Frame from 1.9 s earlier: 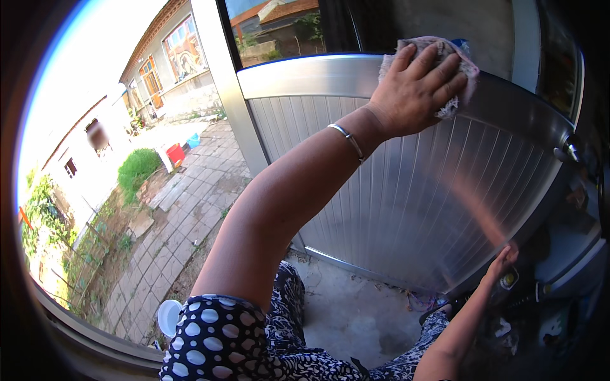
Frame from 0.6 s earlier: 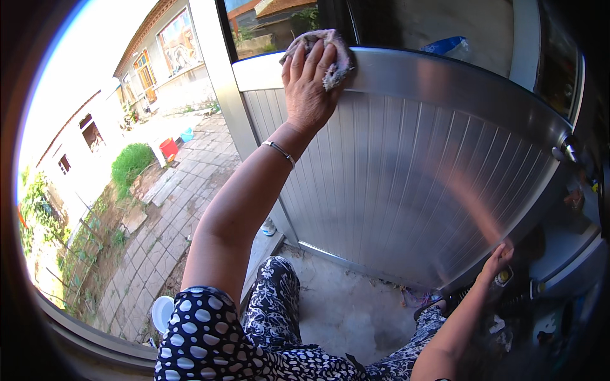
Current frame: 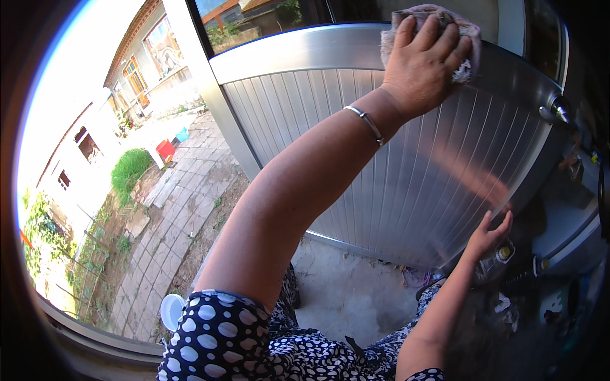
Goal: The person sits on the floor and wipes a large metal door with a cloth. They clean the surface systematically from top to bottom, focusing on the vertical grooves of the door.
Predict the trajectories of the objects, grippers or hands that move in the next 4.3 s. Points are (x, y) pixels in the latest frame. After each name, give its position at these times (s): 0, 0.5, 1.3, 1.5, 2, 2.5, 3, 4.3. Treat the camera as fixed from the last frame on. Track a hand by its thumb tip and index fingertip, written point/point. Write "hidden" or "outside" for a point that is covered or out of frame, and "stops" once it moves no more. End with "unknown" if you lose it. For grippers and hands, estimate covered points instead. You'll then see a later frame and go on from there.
pink and white cleaning cloth: (434, 42) (464, 50) (450, 52) (411, 41) (290, 41) (225, 56) (232, 75) (498, 69)
left hand: (458, 80)/(470, 42) (485, 80)/(497, 52) (469, 85)/(482, 60) (434, 76)/(442, 43) (320, 62)/(307, 28) (244, 62)/(224, 46) (250, 74)/(223, 67) (500, 107)/(531, 93)
right hand: (491, 212)/(510, 211) (341, 226)/(345, 203) (334, 240)/(336, 238) (348, 250)/(353, 247) (365, 269)/(361, 253) (362, 273)/(360, 256) (353, 274)/(351, 258) (350, 271)/(353, 264)

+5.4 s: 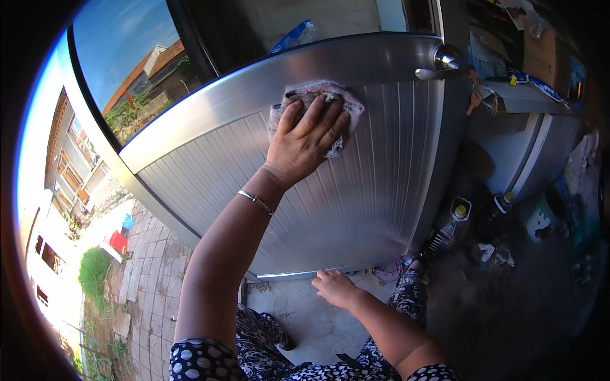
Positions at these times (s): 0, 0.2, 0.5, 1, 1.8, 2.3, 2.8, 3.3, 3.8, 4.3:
pink and white cleaning cloth: (317, 114) (255, 129) (197, 160) (150, 182) (340, 60) (387, 70) (313, 93) (195, 131) (136, 163) (217, 99)
left hand: (329, 141)/(349, 114) (275, 150)/(281, 124) (215, 174)/(205, 151) (148, 173)/(146, 171) (358, 86)/(387, 53) (397, 96)/(432, 84) (322, 116)/(354, 98) (217, 148)/(209, 119) (140, 157)/(128, 155) (241, 115)/(229, 82)
right hand: (317, 293)/(318, 287) (318, 294)/(319, 287) (318, 298)/(319, 293) (318, 298)/(316, 294) (320, 294)/(316, 291) (320, 294)/(318, 287) (321, 295)/(320, 287) (322, 299)/(321, 292) (321, 305)/(319, 299) (322, 299)/(318, 297)

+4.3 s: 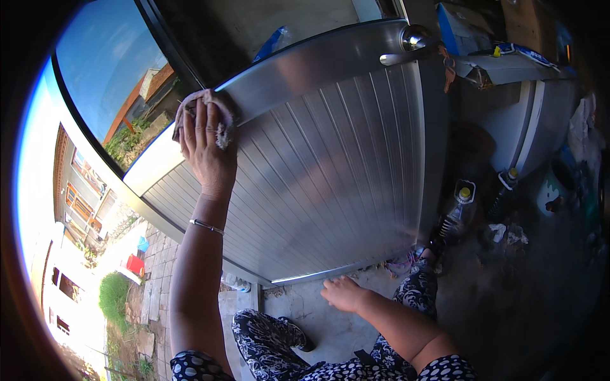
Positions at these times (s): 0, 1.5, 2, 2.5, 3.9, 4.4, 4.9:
pink and white cleaning cloth: (205, 118) (272, 104) (179, 156) (222, 105) (253, 84) (164, 149) (135, 179)
left hand: (230, 130)/(212, 101) (290, 125)/(306, 97) (199, 167)/(180, 145) (247, 122)/(237, 87) (281, 105)/(277, 63) (191, 153)/(161, 133) (145, 173)/(126, 176)
right hand: (334, 297)/(330, 296) (338, 298)/(336, 288) (340, 300)/(337, 289) (338, 304)/(337, 296) (341, 296)/(340, 288) (345, 302)/(346, 293) (344, 304)/(342, 296)

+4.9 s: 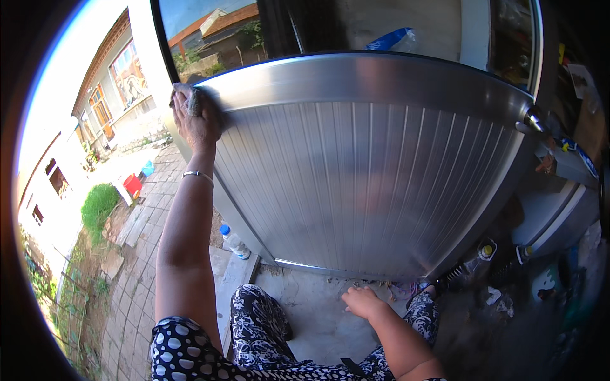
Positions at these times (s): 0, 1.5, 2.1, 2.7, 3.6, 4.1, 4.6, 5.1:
pink and white cleaning cloth: (188, 100) (485, 76) (481, 109) (421, 229) (558, 214) (531, 104) (547, 132) (482, 192)
left hand: (204, 99)/(178, 92) (480, 96)/(513, 102) (479, 131)/(508, 133) (428, 228)/(427, 215) (334, 261)/(335, 249) (340, 263)/(341, 252) stops
right hand: (347, 309)/(347, 301) (347, 301)/(346, 293) (348, 298)/(347, 294) (404, 254)/(423, 232) (549, 218)/(560, 207) (535, 113)/(529, 91) (548, 134)/(540, 129) (481, 196)/(483, 182)

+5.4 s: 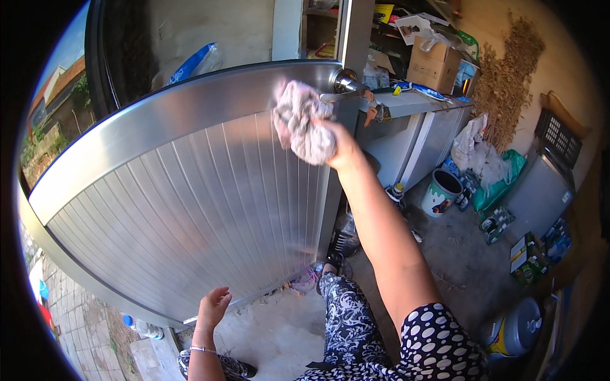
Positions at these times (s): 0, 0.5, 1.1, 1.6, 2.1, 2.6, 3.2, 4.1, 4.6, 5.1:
pink and white cleaning cloth: (303, 122) (335, 112) (415, 132) (342, 102) (266, 163) (322, 112) (311, 130) (359, 64) (367, 101) (337, 192)
left hand: (230, 296)/(227, 289) (226, 297)/(223, 290) (226, 299)/(223, 292) (226, 300)/(223, 292) (224, 299)/(220, 291) (230, 301)/(226, 293) (232, 300)/(227, 292) (237, 313)/(232, 305) stops
right hand: (312, 119)/(303, 114) (348, 106)/(336, 100) (412, 129)/(418, 119) (333, 108)/(358, 97) (276, 147)/(275, 119) (334, 91)/(330, 76) (326, 103)/(318, 97) (374, 58)/(369, 42) (355, 110)/(358, 95) (341, 188)/(352, 173)

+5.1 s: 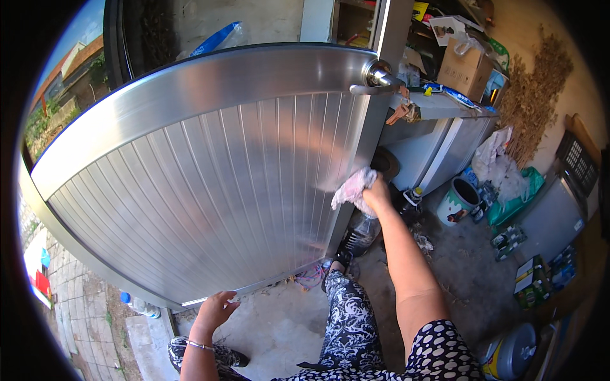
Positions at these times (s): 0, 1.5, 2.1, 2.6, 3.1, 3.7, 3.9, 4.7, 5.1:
pink and white cleaning cloth: (356, 190) (359, 131) (368, 157) (353, 234) (379, 142) (342, 202) (337, 232) (337, 240) (357, 185)
left hand: (238, 305)/(234, 295) (240, 313)/(235, 302) (244, 323)/(239, 306) (251, 318)/(247, 301) (245, 314)/(240, 300) (235, 322)/(231, 307) (238, 325)/(235, 308) (238, 326)/(236, 308) (231, 326)/(229, 309)
right hand: (360, 186)/(373, 172) (360, 122)/(380, 94) (367, 149)/(384, 142) (353, 228)/(367, 222) (379, 137)/(396, 124) (340, 192)/(360, 189) (338, 222)/(346, 221) (339, 231)/(337, 229) (356, 176)/(360, 168)

